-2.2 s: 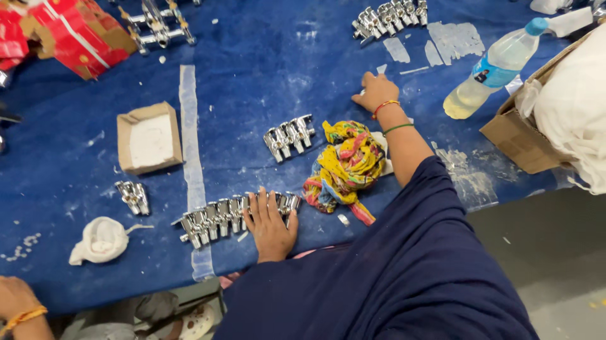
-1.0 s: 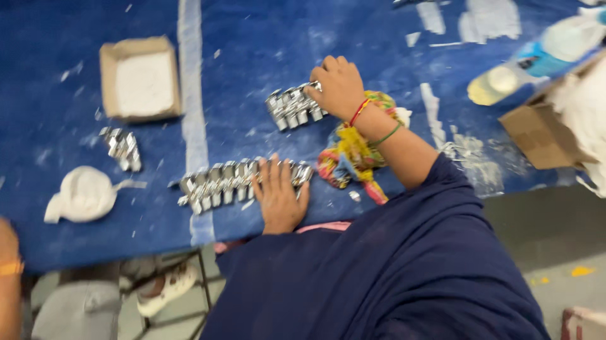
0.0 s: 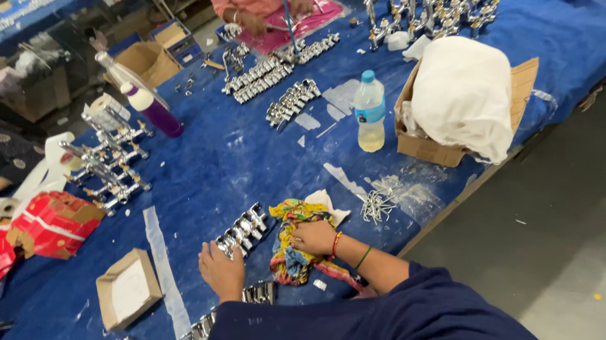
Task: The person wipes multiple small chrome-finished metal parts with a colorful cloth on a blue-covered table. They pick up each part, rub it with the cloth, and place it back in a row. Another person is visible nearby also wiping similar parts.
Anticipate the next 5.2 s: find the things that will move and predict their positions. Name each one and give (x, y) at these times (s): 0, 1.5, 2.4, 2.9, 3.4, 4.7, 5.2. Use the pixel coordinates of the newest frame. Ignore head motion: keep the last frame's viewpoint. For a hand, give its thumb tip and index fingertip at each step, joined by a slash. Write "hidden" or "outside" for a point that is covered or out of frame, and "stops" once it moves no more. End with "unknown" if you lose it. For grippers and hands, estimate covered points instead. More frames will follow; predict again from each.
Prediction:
colorful yellow patterned cloth: (295, 238) (302, 240) (296, 255) (284, 252) (293, 260) (305, 272) (300, 274)
chrome tap body with oval flange: (225, 247) (202, 259) (238, 274) (263, 285) hidden (267, 297) (268, 296)
left hand: (236, 248)/(211, 243) (192, 258)/(191, 261) (254, 265)/(272, 254) (229, 290)/(250, 256) (245, 297)/(253, 268) (249, 297)/(272, 264) (240, 305)/(272, 262)
right hand: (294, 246)/(301, 242) (296, 236)/(306, 240) (270, 274)/(269, 263) (273, 261)/(272, 260) (260, 284)/(256, 285) (281, 296)/(279, 303) (277, 300)/(276, 298)

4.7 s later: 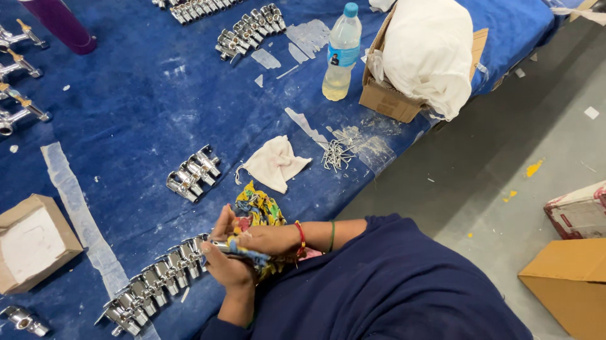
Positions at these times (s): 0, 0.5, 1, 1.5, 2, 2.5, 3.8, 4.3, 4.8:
colorful yellow patterned cloth: (258, 222) (255, 223) (252, 223) (265, 244) (251, 218) (246, 223) (270, 211) (271, 209) (266, 213)
chrome tap body with oval flange: (220, 246) (221, 246) (214, 246) (219, 232) (215, 228) (271, 242) hidden hidden (242, 233)
left hand: (202, 247)/(225, 212) (191, 256)/(225, 210) (185, 256)/(212, 216) (219, 230)/(235, 213) (237, 227)/(227, 222) (283, 243)/(274, 232) (285, 238)/(272, 214) (284, 236)/(273, 214) (223, 225)/(231, 208)
right hand: (235, 245)/(230, 253) (233, 249)/(229, 248) (233, 254)/(230, 244) (237, 234)/(232, 245) (244, 218)/(232, 210) (241, 226)/(233, 224) (232, 266)/(223, 251) (235, 268)/(223, 252) (256, 185)/(241, 183)

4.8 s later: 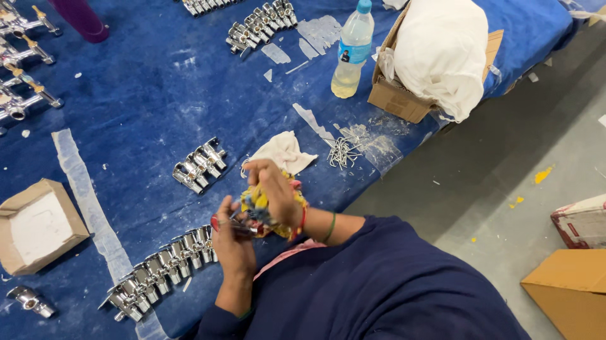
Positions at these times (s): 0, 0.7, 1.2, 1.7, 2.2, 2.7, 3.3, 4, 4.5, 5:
chrome tap body with oval flange: (243, 225) (241, 228) (239, 230) (225, 229) (226, 234) (224, 234) (228, 234) (228, 231) (230, 228) (234, 235)
left hand: (224, 216)/(233, 200) (224, 225)/(242, 202) (205, 234)/(234, 206) (196, 235)/(219, 202) (197, 238)/(222, 205) (199, 244)/(222, 208) (200, 246)/(224, 211) (207, 243)/(219, 212) (211, 237)/(219, 209) (219, 230)/(235, 226)
right hand: (260, 178)/(245, 175) (231, 222)/(220, 217) (251, 179)/(238, 176) (235, 237)/(215, 221) (231, 235)/(216, 213) (232, 237)/(230, 235) (233, 242)/(241, 245) (236, 244)/(243, 237) (240, 241)/(240, 226) (238, 246)/(244, 231)

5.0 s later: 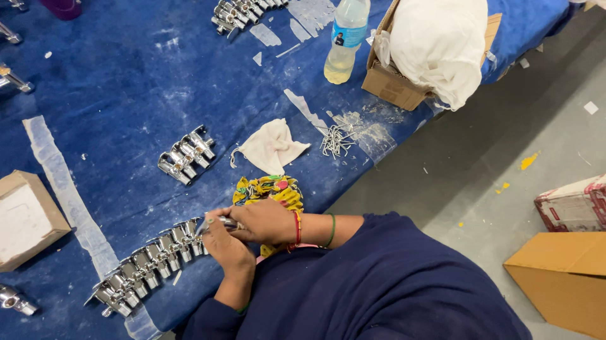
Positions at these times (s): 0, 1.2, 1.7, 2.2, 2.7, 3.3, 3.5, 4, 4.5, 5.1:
colorful yellow patterned cloth: (268, 198) (268, 194) (269, 196) (267, 200) (266, 196) (269, 206) (267, 213) (277, 232) (280, 226) (285, 202)
chrome tap body with oval flange: (225, 223) (272, 234) (265, 227) (258, 220) (231, 212) (239, 228) (244, 231) (252, 200) (239, 201) (220, 225)
left hand: (209, 218)/(226, 213) (284, 232)/(275, 215) (287, 223)/(282, 208) (234, 207)/(251, 194) (205, 225)/(225, 197) (208, 235)/(226, 203) (204, 231)/(247, 200) (253, 213)/(249, 204) (235, 216)/(233, 205) (205, 241)/(210, 222)
right hand: (230, 235)/(235, 219) (233, 222)/(226, 214) (233, 251)/(224, 237) (256, 184)/(240, 174) (236, 231)/(221, 201) (237, 238)/(243, 232) (246, 231)/(260, 247) (261, 193)/(272, 217) (269, 173)/(282, 196) (236, 183)/(253, 182)

